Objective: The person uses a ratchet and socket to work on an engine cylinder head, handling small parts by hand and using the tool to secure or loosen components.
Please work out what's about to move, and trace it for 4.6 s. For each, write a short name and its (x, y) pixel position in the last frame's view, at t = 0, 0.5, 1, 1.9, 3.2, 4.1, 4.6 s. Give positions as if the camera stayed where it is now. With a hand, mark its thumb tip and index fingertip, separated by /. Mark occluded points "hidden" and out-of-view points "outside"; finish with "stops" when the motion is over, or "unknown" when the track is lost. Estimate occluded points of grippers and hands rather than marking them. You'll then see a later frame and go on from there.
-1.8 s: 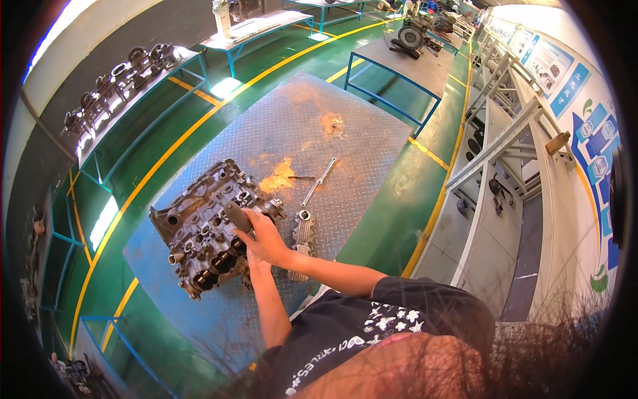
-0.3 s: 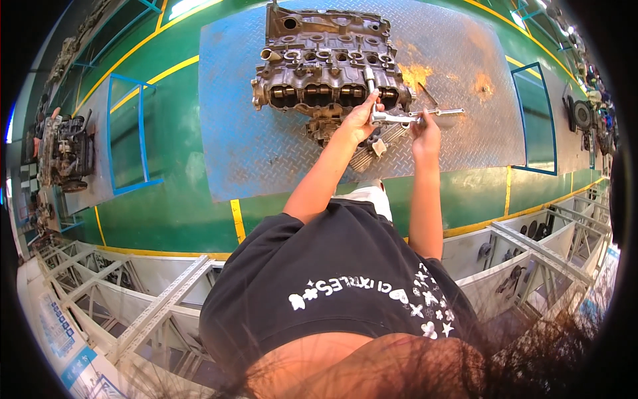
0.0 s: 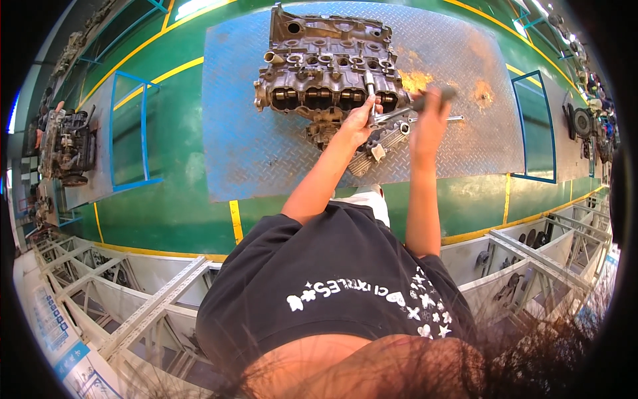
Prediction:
ratchet wrench with dark grip, extension and socket: (404, 110) (400, 132) (403, 111) (405, 120) (397, 133) (405, 122) (396, 129)
right hand: (434, 91)/(429, 91) (433, 135)/(428, 132) (436, 90)/(438, 88) (449, 120)/(443, 119) (427, 131)/(416, 129) (435, 114)/(433, 111) (421, 130)/(418, 130)

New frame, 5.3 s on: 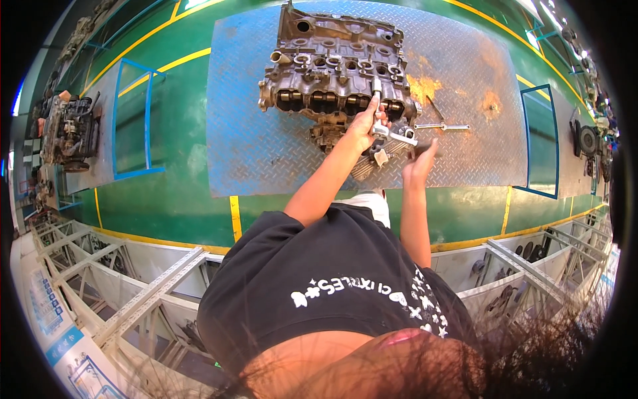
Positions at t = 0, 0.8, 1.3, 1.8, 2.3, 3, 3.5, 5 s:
ratchet wrench with dark grip, extension and socket: (400, 138) (410, 127) (404, 141) (402, 119) (405, 108) (383, 94) (405, 128) (400, 104)
right hand: (438, 137)/(428, 136) (453, 116)/(448, 113) (439, 143)/(427, 141) (438, 100)/(435, 99) (412, 89)/(419, 87) (391, 88)/(408, 83) (435, 115)/(435, 114) (405, 89)/(408, 89)

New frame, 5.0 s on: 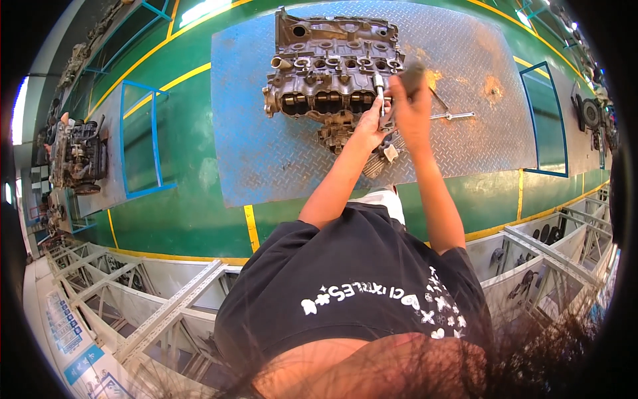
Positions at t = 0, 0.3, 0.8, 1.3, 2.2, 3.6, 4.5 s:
ratchet wrench with dark grip, extension and socket: (401, 96) (406, 130) (396, 103) (401, 96) (400, 117) (402, 136) (408, 105)
right hand: (403, 80)/(407, 79) (437, 127)/(430, 125) (411, 86)/(417, 84) (400, 81)/(404, 83) (446, 111)/(437, 111) (428, 134)/(417, 133) (424, 73)/(417, 78)

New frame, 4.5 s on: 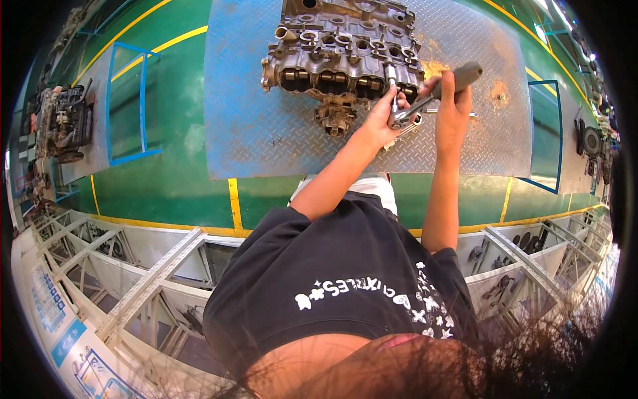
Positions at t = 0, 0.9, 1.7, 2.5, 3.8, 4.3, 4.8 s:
ratchet wrench with dark grip, extension and socket: (423, 102) (416, 119) (415, 94) (394, 75) (417, 105) (382, 72) (392, 70)
left hand: (393, 85)/(399, 96) (391, 87)/(400, 98) (385, 91)/(396, 100) (380, 90)/(389, 92) (384, 86)/(388, 95) (378, 89)/(385, 92) (385, 90)/(394, 99)
right hand: (451, 75)/(441, 77) (469, 121)/(455, 117) (411, 81)/(416, 78) (409, 75)/(412, 77) (447, 98)/(439, 95) (389, 69)/(401, 68) (403, 65)/(412, 63)

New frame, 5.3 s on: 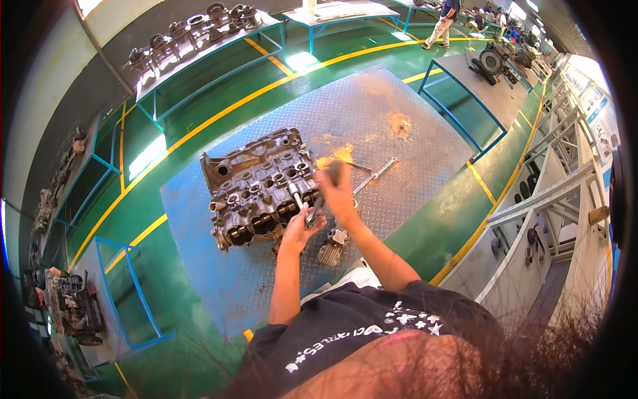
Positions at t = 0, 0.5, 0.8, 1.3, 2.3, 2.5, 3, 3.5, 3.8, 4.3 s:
ratchet wrench with dark grip, extension and socket: (321, 199) (329, 208) (314, 190) (295, 191) (332, 200) (304, 195) (332, 202) (341, 201) (274, 212) (308, 183)
left hand: (304, 206)/(313, 208) (301, 206)/(310, 208) (302, 204)/(310, 205) (308, 202)/(317, 204) (304, 199)/(319, 203) (311, 197)/(321, 200) (313, 200)/(323, 205) (308, 196)/(317, 199) (298, 203)/(309, 195) (313, 191)/(322, 192)
right hand: (318, 181)/(323, 174) (348, 184)/(353, 180) (308, 182)/(312, 174) (290, 188)/(295, 178) (350, 166)/(348, 167) (282, 190)/(286, 183) (346, 175)/(342, 174) (361, 168)/(356, 173) (257, 223)/(258, 210) (285, 188)/(290, 181)

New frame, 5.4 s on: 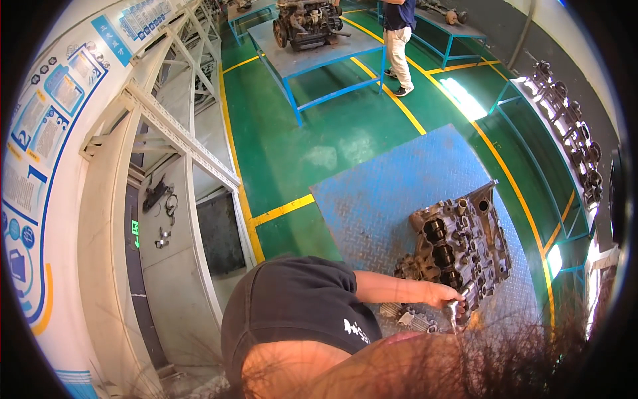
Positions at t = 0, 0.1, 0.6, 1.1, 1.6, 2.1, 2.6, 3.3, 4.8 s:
ratchet wrench with dark grip, extension and socket: (453, 317) (453, 312) (460, 314) (468, 303) (462, 282) (450, 262) (452, 309) (460, 279) (458, 310)
right hand: (474, 339)/(468, 327) (488, 325)/(476, 316) (476, 336)/(475, 324) (477, 301)/(476, 292) (459, 273)/(462, 272) (447, 261)/(454, 267) (478, 305)/(473, 304) (455, 276)/(461, 276) (472, 312)/(466, 314)

